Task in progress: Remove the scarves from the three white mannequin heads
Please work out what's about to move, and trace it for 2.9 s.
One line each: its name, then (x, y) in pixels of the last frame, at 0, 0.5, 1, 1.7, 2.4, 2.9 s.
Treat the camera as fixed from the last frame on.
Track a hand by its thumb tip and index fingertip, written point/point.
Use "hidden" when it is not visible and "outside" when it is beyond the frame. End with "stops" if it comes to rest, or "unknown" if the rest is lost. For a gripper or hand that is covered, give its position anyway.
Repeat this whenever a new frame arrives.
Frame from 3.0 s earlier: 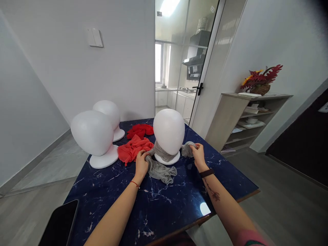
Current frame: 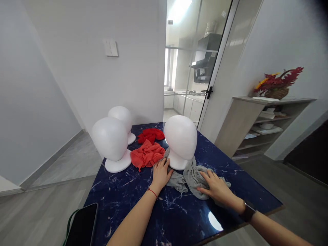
gray scarf: (194, 179) (176, 179) (192, 183) (171, 188) (158, 177) (162, 183)
right hand: (203, 184)/(200, 171) (181, 106)/(179, 102) (190, 168)/(183, 161) (169, 181)/(164, 177) (174, 174)/(171, 171) (180, 160)/(183, 150)

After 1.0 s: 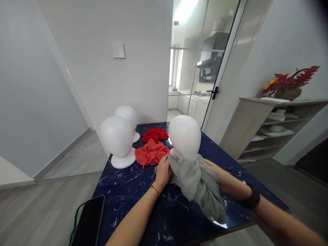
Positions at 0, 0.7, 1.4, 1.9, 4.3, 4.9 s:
gray scarf: (195, 181) (174, 185) (161, 175) (165, 181) (161, 180) (173, 188)
white mannequin head: (184, 137) (184, 137) (184, 137) (185, 141) hidden (114, 175)
right hand: (193, 166)/(186, 160) (172, 178)/(167, 174) (177, 173)/(174, 169) (183, 160)/(186, 149) (162, 192)/(157, 183) (184, 167)/(182, 163)

